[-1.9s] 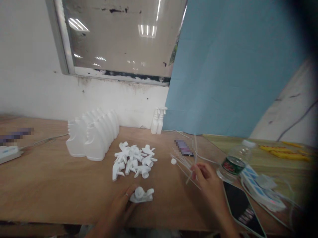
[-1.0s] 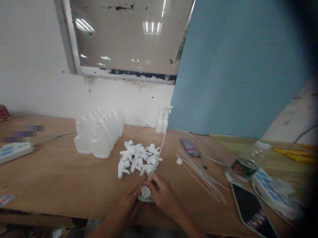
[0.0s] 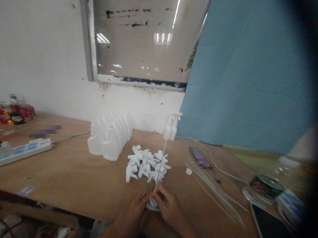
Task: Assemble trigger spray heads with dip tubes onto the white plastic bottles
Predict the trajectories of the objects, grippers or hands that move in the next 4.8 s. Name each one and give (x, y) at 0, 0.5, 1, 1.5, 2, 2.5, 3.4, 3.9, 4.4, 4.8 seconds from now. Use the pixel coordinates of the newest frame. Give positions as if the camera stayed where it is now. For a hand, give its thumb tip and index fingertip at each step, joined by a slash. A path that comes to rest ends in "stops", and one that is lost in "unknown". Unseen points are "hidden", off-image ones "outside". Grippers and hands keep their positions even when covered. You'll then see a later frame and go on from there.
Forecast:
white trigger spray head: (153, 203) (153, 203) (158, 193) (197, 179) (212, 164) (221, 167) (252, 176) (227, 168) (188, 168) (187, 170)
translucent dip tube: (162, 162) (164, 162) (137, 152) (186, 137) (177, 138) (175, 154) (190, 166) (189, 166) hidden hidden
white plastic bottle: (111, 146) (111, 146) (111, 146) (111, 146) (112, 142) (112, 145) (131, 151) (139, 158) (146, 169) (146, 170)
left hand: (146, 210)/(155, 194) (148, 211)/(157, 197) (155, 200)/(157, 186) (130, 153)/(129, 146) (118, 144)/(105, 134) (117, 148)/(105, 138) (128, 157)/(132, 143) (129, 163)/(140, 150) (135, 174)/(153, 162) (135, 177)/(154, 164)
right hand: (153, 192)/(156, 200) (154, 194)/(154, 201) (162, 201)/(160, 188) (195, 182)/(197, 178) (211, 168)/(214, 163) (222, 167)/(224, 164) (261, 177)/(260, 176) (235, 168)/(226, 162) (183, 172)/(183, 159) (181, 171)/(182, 162)

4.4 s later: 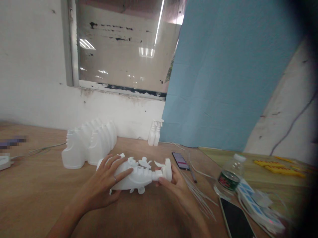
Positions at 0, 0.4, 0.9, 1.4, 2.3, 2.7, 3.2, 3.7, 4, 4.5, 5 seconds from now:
white trigger spray head: (164, 171) (164, 173) (163, 175) (160, 175) (160, 174) (161, 175) (159, 175) (148, 186) (148, 186) (145, 188) (147, 192)
white plastic bottle: (127, 177) (126, 179) (125, 179) (123, 179) (123, 179) (123, 179) (122, 177) (100, 185) stops
left hand: (115, 185)/(133, 170) (114, 188)/(133, 171) (111, 189)/(126, 174) (110, 190)/(125, 173) (109, 192)/(124, 174) (108, 193)/(122, 176) (113, 189)/(125, 170) (118, 198)/(136, 170) (119, 200)/(136, 171) (118, 199)/(137, 172) (120, 204)/(139, 174)
right hand: (160, 176)/(161, 163) (159, 175)/(161, 166) (155, 177)/(160, 167) (153, 177)/(158, 165) (153, 177)/(156, 165) (154, 177)/(156, 170) (151, 177)/(155, 170) (139, 190)/(141, 174) (139, 190)/(139, 179) (150, 180)/(146, 174) (154, 181)/(150, 182)

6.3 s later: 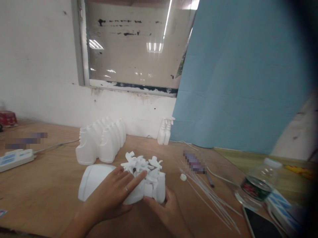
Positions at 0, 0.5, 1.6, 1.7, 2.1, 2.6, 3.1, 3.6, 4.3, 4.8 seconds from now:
white trigger spray head: (157, 188) (157, 190) (179, 162) (179, 150) (169, 124) (160, 121) stops
white plastic bottle: (107, 184) (107, 181) (144, 171) (146, 162) (157, 140) (156, 135) (155, 133) (157, 135) stops
left hand: (130, 200)/(145, 171) (127, 196)/(145, 173) (135, 181)/(144, 173) (140, 183)/(147, 171) (125, 173)/(127, 169) (121, 174)/(120, 176) (122, 176)/(120, 179) (127, 174)/(127, 173) (133, 168)/(138, 161) (135, 171)/(137, 161)
right hand: (145, 193)/(146, 183) (146, 194)/(147, 178) (154, 175)/(151, 171) (148, 170)/(152, 162) (157, 144)/(161, 138) (156, 137)/(160, 133) (156, 135)/(161, 129) (180, 160)/(177, 162) (184, 177)/(180, 174) (185, 169)/(182, 168)

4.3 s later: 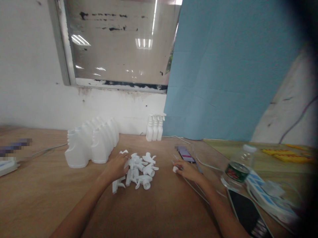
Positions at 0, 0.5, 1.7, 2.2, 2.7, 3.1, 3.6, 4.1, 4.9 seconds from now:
white trigger spray head: (128, 163) (126, 167) (144, 200) (149, 199) (147, 200) (148, 200) stops
small white gasket: (175, 169) (174, 164) (149, 200) (149, 195) hidden hidden hidden hidden hidden
left hand: (127, 166)/(132, 159) (128, 168)/(130, 159) (147, 203)/(151, 188) (143, 196)/(148, 192) (147, 207)/(149, 194) (147, 205)/(151, 194) (146, 206)/(150, 198) stops
right hand: (176, 169)/(173, 167) (176, 161)/(174, 161) (153, 207)/(147, 200) (153, 209)/(146, 196) (153, 209)/(147, 193) (154, 207)/(149, 192) (155, 206)/(148, 196) (154, 203)/(148, 196) (155, 204)/(149, 192)

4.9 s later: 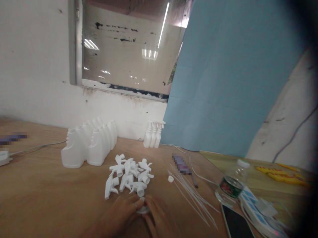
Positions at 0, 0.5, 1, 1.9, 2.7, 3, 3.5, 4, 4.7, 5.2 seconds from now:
white trigger spray head: (143, 208) (143, 208) (142, 207) (136, 212) (136, 210) (136, 210) (136, 209) (134, 211) (134, 209) (166, 190)
translucent dip tube: hidden hidden hidden (194, 192) (158, 183) (155, 181) (155, 171) (153, 180) (135, 168) (155, 162)
left hand: (139, 213)/(145, 208) (137, 213)/(145, 203) (135, 214)/(139, 206) (131, 223)/(137, 200) (132, 218)/(137, 199) (132, 219)/(136, 199) (132, 219)/(137, 199) (132, 219)/(137, 202) (133, 216)/(134, 206) (94, 152)/(93, 149)
right hand: (148, 214)/(143, 200) (144, 218)/(140, 199) (188, 197)/(186, 197) (207, 199)/(205, 201) (149, 202)/(149, 208) (140, 196)/(140, 200) (139, 195)/(138, 199) (136, 199)/(136, 205) (145, 209)/(140, 196) (165, 193)/(165, 178)

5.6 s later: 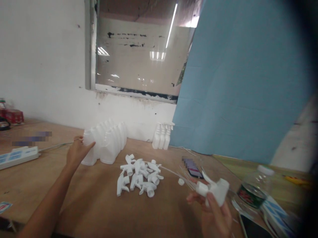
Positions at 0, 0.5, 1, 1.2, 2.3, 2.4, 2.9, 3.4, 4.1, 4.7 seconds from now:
white trigger spray head: (214, 190) (240, 188) (202, 176) (173, 177) (167, 181) (167, 181) (165, 181) (164, 183) (162, 194) (181, 191)
translucent dip tube: (171, 172) (174, 158) (167, 172) (161, 178) hidden hidden hidden hidden hidden hidden
white plastic bottle: (89, 148) (107, 157) (117, 164) (126, 174) (124, 179) (122, 179) (120, 177) (118, 176) (116, 186) (133, 180)
left hand: (95, 143)/(84, 138) (115, 160)/(113, 146) (127, 172)/(132, 158) (138, 187)/(147, 170) (138, 191)/(150, 177) (138, 191)/(149, 177) (135, 190)/(148, 176) (133, 192)/(145, 176) (137, 199)/(149, 184) (140, 190)/(147, 173)
right hand: (210, 192)/(206, 183) (237, 190)/(228, 179) (197, 179)/(193, 171) (168, 180)/(168, 173) (159, 182)/(163, 174) (159, 183)/(163, 173) (156, 184)/(164, 170) (153, 185)/(154, 182) (151, 197)/(151, 186) (169, 194)/(170, 187)

